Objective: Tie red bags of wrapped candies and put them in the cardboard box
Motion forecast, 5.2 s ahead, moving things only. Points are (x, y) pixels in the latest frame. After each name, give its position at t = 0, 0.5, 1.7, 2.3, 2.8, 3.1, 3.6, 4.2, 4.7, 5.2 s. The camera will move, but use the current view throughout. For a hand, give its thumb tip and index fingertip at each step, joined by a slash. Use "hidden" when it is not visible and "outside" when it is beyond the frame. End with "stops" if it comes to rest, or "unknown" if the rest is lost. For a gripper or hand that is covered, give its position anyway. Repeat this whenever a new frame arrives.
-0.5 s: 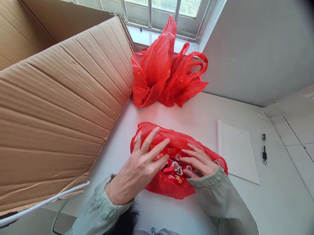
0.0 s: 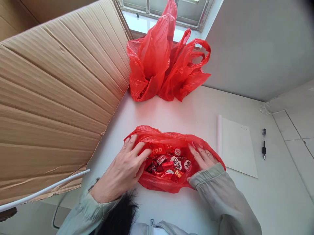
red plastic bag of candies: (169, 160) (172, 152) (168, 158) (168, 159) (169, 160) (169, 159) (169, 159) (170, 158) (173, 157) (169, 158)
left hand: (142, 160)/(151, 156) (138, 153)/(156, 143) (157, 189)/(160, 195) (145, 181)/(161, 178) (156, 183)/(162, 188) (159, 179)/(163, 181) (159, 181)/(166, 180) (163, 176)/(168, 173) (157, 154)/(160, 153) (164, 177)/(166, 176)
right hand: (191, 172)/(189, 146) (196, 167)/(195, 167) (173, 169)/(176, 162) (174, 171)/(170, 163) (183, 176)/(175, 174) (184, 171)/(186, 169) (180, 178)/(181, 174) (183, 164)/(180, 162) (191, 156)/(188, 154) (182, 162)/(180, 162)

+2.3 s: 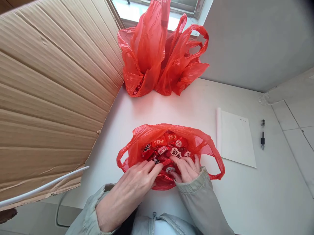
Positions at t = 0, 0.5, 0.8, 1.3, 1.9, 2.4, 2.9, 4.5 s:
left hand: (145, 177)/(160, 173) (156, 178)/(162, 183) (158, 175)/(163, 177) (159, 176)/(166, 175) (162, 171)/(168, 168) (156, 150)/(159, 149) (164, 172)/(166, 171) (151, 145)/(156, 145)
right hand: (173, 166)/(169, 158) (182, 170)/(174, 168) (184, 165)/(185, 163) (180, 172)/(180, 168) (182, 159)/(179, 157) (190, 150)/(187, 148) (182, 157)/(179, 156) (180, 164)/(182, 164)

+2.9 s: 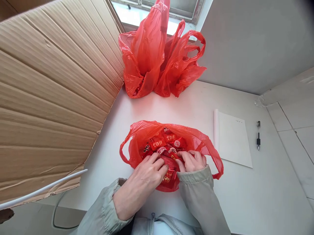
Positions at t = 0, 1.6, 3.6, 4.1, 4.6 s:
red plastic bag of candies: (167, 153) (167, 150) (159, 150) (164, 148) (164, 150)
left hand: (163, 172)/(165, 171) (151, 145)/(156, 145) (129, 157)/(148, 147) (143, 148)/(154, 148) (148, 147)/(154, 149)
right hand: (181, 157)/(178, 157) (179, 164)/(181, 164) unknown

